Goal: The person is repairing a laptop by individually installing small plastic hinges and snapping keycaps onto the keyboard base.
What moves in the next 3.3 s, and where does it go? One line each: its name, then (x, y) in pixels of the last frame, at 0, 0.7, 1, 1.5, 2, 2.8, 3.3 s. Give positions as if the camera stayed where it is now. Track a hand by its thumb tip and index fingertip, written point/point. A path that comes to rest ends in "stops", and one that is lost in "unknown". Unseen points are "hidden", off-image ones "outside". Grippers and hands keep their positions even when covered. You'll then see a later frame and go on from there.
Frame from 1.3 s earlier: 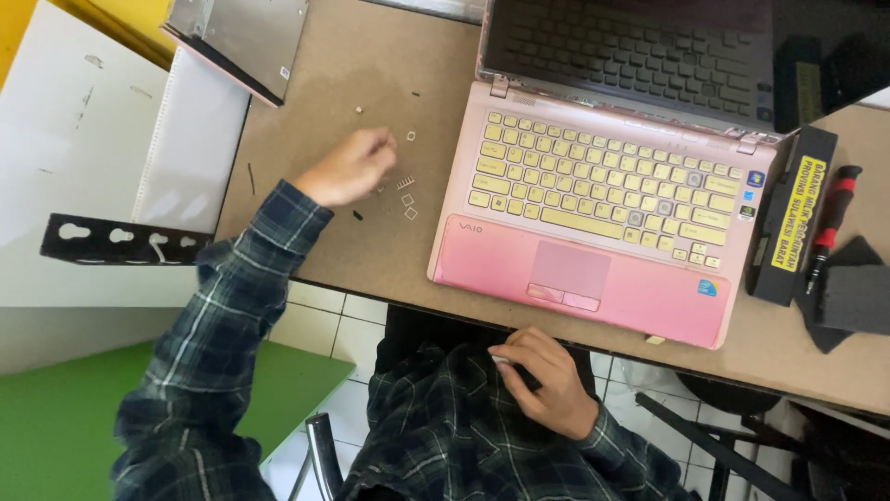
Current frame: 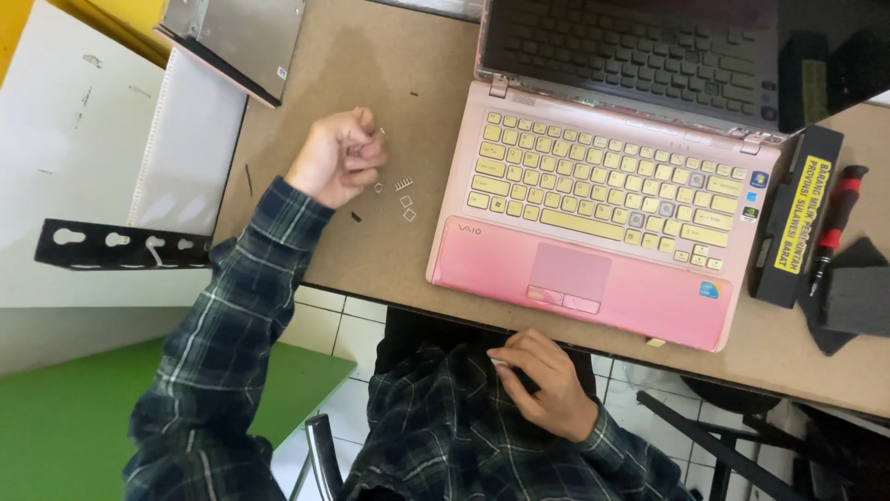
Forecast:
pale yellow keycap: (498, 362) (495, 361) (495, 362) (434, 296) (370, 226) stops
thin metal pin: hidden hidden (386, 198) (361, 213) (381, 249) (421, 319) (494, 314)
left hand: (363, 151)/(347, 137) (378, 200)/(372, 194) (376, 195)/(368, 198) (349, 218)/(356, 224) (342, 232)/(345, 235) (355, 198)/(353, 203) (352, 201)/(368, 186)
right hand: (496, 363)/(489, 354) (492, 363)/(485, 355) (492, 364)/(486, 355) (388, 277)/(380, 276) (361, 233)/(349, 212) (438, 318)/(434, 325) (511, 308)/(498, 298)

